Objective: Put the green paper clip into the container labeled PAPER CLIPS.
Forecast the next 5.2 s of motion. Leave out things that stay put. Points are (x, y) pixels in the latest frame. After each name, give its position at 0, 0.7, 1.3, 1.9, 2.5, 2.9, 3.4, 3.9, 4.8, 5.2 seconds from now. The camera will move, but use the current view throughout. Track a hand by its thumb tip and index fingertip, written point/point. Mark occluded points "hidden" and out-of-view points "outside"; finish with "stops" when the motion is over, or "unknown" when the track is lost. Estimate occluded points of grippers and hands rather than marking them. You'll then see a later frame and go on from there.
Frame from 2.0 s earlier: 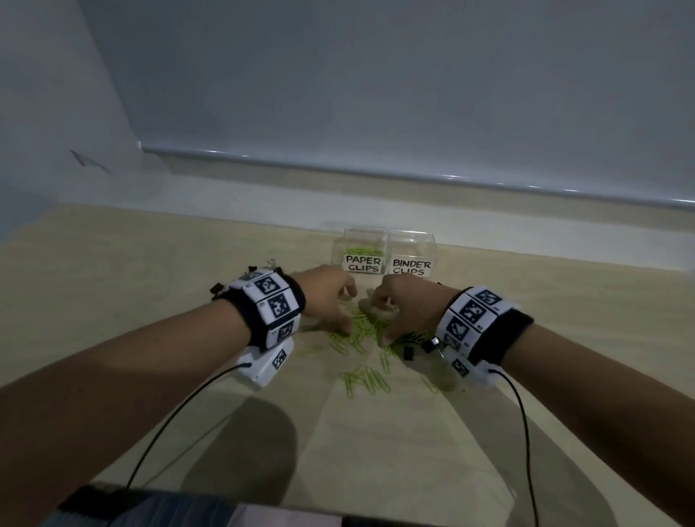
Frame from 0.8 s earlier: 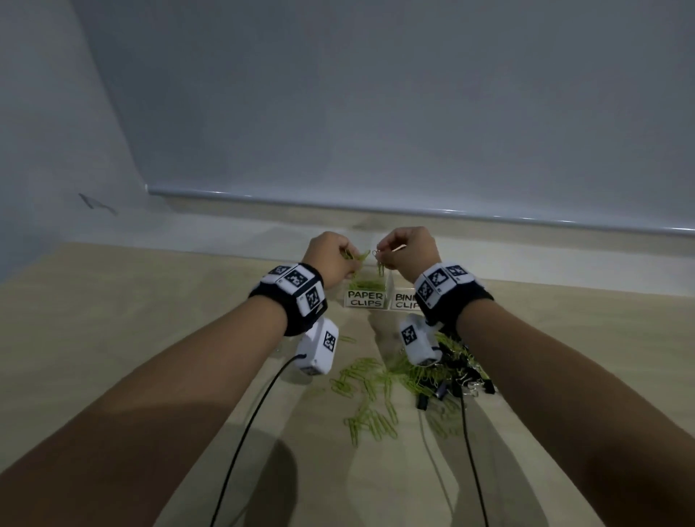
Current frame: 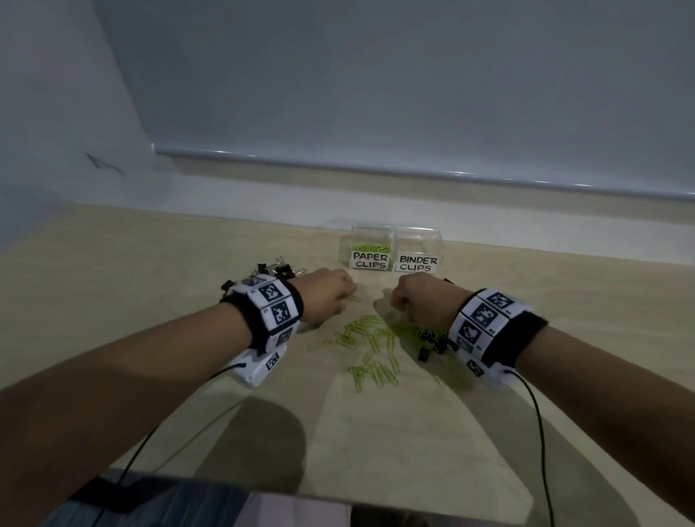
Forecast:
bunch of green paper clips: (367, 332) (371, 343) (366, 317) (369, 213) hidden hidden hidden hidden hidden hidden
black binder clip: hidden hidden hidden hidden (416, 307) (404, 288) hidden hidden hidden hidden
black binder clip: hidden hidden hidden (424, 358) (424, 358) (424, 358) (424, 358) (424, 358) (426, 355) (399, 308)
black binder clip: hidden hidden hidden hidden hidden hidden hidden (466, 352) (464, 354) (509, 329)
left hand: (345, 305)/(350, 293) (376, 374)/(362, 330) (366, 323)/(362, 319) (375, 216)/(365, 218) (418, 319)/(425, 305) (416, 303)/(415, 296) (394, 305)/(402, 298) (404, 307)/(410, 302) (432, 370)/(427, 351) (396, 308)/(391, 316)
right hand: (419, 307)/(418, 313) (390, 361)/(385, 330) (400, 310)/(396, 310) (387, 236)/(385, 224) (451, 345)/(444, 335) (452, 343)/(439, 337) (444, 348)/(445, 340) (482, 307)/(482, 303) (471, 362)/(462, 345) (509, 334)/(508, 328)

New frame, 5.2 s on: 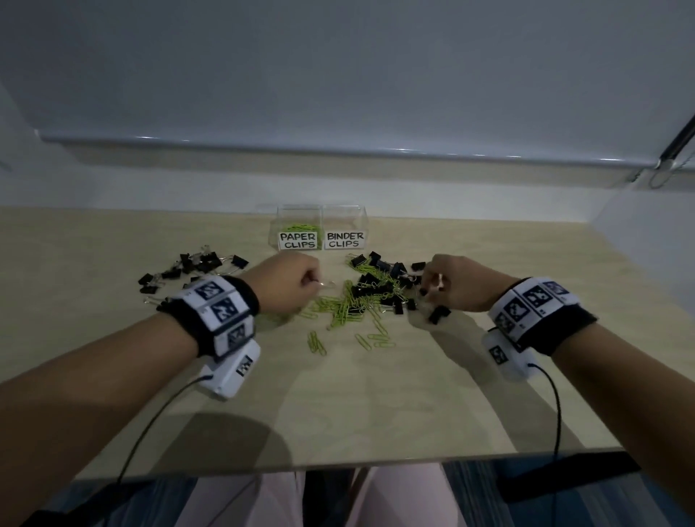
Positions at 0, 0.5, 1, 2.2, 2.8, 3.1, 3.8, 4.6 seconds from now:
black binder clip: (321, 283) (260, 270) (260, 270) (260, 270) hidden hidden hidden hidden
black binder clip: hidden hidden hidden (350, 306) (344, 289) (302, 270) hidden hidden
black binder clip: hidden hidden hidden (363, 283) (370, 259) (420, 266) hidden hidden
left hand: (319, 283)/(316, 291) (373, 318)/(367, 303) (327, 288)/(333, 290) (354, 314)/(350, 301) (347, 297)/(345, 287) (299, 264)/(301, 262) (355, 277)/(357, 271) (268, 270)/(260, 260)
right hand: (425, 295)/(425, 291) (384, 309)/(388, 306) (397, 290)/(388, 290) (370, 286)/(369, 280) (371, 267)/(370, 265) (424, 266)/(428, 264) (377, 283)/(376, 270) (398, 266)/(397, 266)

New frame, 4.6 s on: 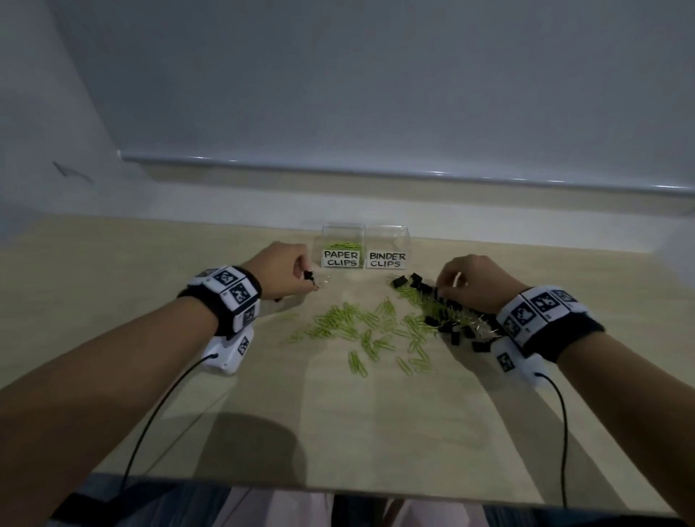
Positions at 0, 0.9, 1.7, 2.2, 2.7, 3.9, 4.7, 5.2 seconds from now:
bunch of green paper clips: (353, 322) (344, 322) (340, 261) hidden hidden hidden hidden hidden
bunch of green paper clips: hidden hidden hidden hidden (333, 324) (349, 302) hidden hidden
left hand: (312, 286)/(305, 276) (342, 342)/(340, 305) (344, 272)/(342, 262) (338, 233)/(333, 220) (333, 357)/(322, 316) (350, 313)/(347, 307) (349, 235)/(356, 228) (392, 282)/(407, 279)
right hand: (441, 290)/(441, 290) (354, 355)/(360, 306) (378, 279)/(378, 278) (351, 230)/(349, 223) (356, 323)/(351, 318) (394, 308)/(389, 307) (423, 247)/(412, 251) (423, 293)/(419, 280)

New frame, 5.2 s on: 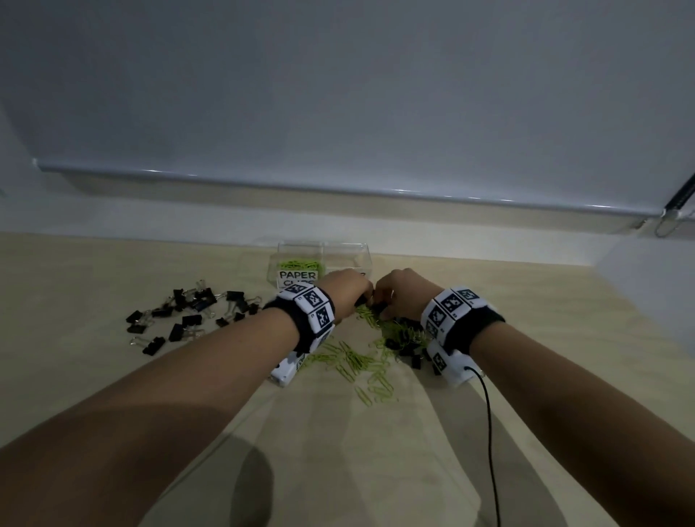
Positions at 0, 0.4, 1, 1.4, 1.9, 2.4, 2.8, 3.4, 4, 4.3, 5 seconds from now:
bunch of green paper clips: hidden hidden hidden hidden hidden hidden (317, 355) (322, 350) (298, 242) hidden hidden
bunch of green paper clips: hidden hidden hidden hidden hidden hidden hidden (340, 345) (324, 239) hidden hidden
left hand: (352, 304)/(367, 299) (327, 300)/(330, 287) (381, 286)/(386, 294) (383, 301)/(389, 296) (348, 320)/(351, 321) (311, 372)/(312, 326) (317, 378)/(314, 328) (316, 349)/(313, 349) (299, 245)/(295, 244) (289, 261)/(290, 254) (343, 370)/(334, 340)
right hand: (384, 314)/(380, 300) (399, 309)/(398, 305) (409, 315)/(409, 305) (422, 305)/(426, 302) (394, 311)/(393, 317) (368, 300)/(352, 303) (347, 363)/(338, 333) (348, 344)/(343, 342) (330, 249)/(331, 244) (316, 256)/(314, 248) (365, 345)/(353, 347)

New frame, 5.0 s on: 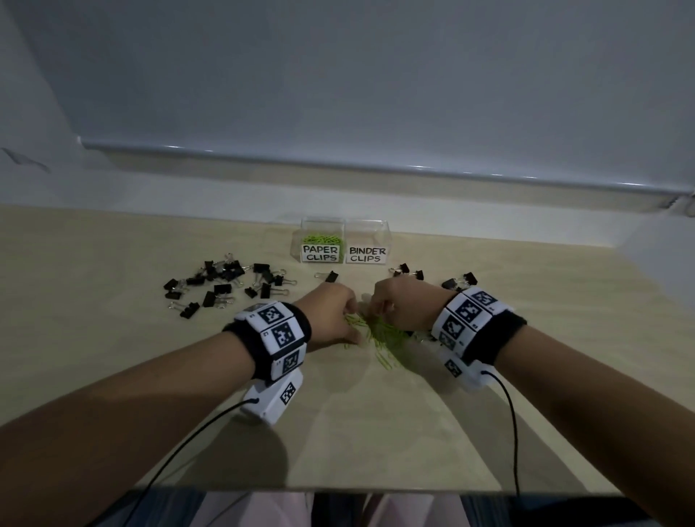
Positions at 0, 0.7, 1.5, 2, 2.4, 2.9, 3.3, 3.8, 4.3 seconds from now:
bunch of green paper clips: (357, 323) (360, 324) (318, 210) hidden hidden hidden hidden hidden hidden
bunch of green paper clips: hidden hidden hidden (376, 329) (382, 332) (373, 325) (376, 292) (365, 234) hidden
left hand: (364, 337)/(355, 310) (355, 331)/(353, 326) (314, 216)/(316, 214) (356, 311)/(370, 299) (357, 343)/(371, 316) (380, 342)/(361, 327) (371, 335)/(361, 316) (329, 252)/(323, 242) (318, 230)/(319, 218)
right hand: (385, 315)/(373, 317) (380, 322)/(375, 316) (337, 232)/(328, 221) (394, 332)/(378, 306) (394, 350)/(381, 319) (379, 325)/(381, 317) (382, 300)/(390, 295) (364, 242)/(369, 239) (352, 232)/(350, 223)

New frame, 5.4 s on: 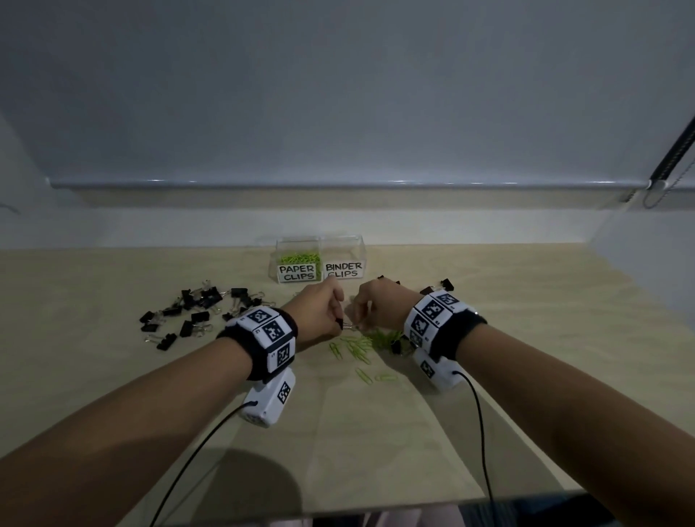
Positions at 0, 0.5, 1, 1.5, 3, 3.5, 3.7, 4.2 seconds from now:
left hand: (341, 333)/(343, 303) (344, 323)/(347, 312) (369, 328)/(374, 326) (412, 340)/(409, 329) (358, 305)/(354, 303) (392, 307)/(395, 307) (409, 321)/(403, 314) (381, 315)/(392, 310)
right hand: (365, 325)/(363, 323) (404, 345)/(407, 339) (436, 338)/(435, 328) (442, 350)/(432, 338) (380, 325)/(383, 318) (437, 313)/(423, 314) (418, 320)/(422, 316) (420, 320)/(418, 316)

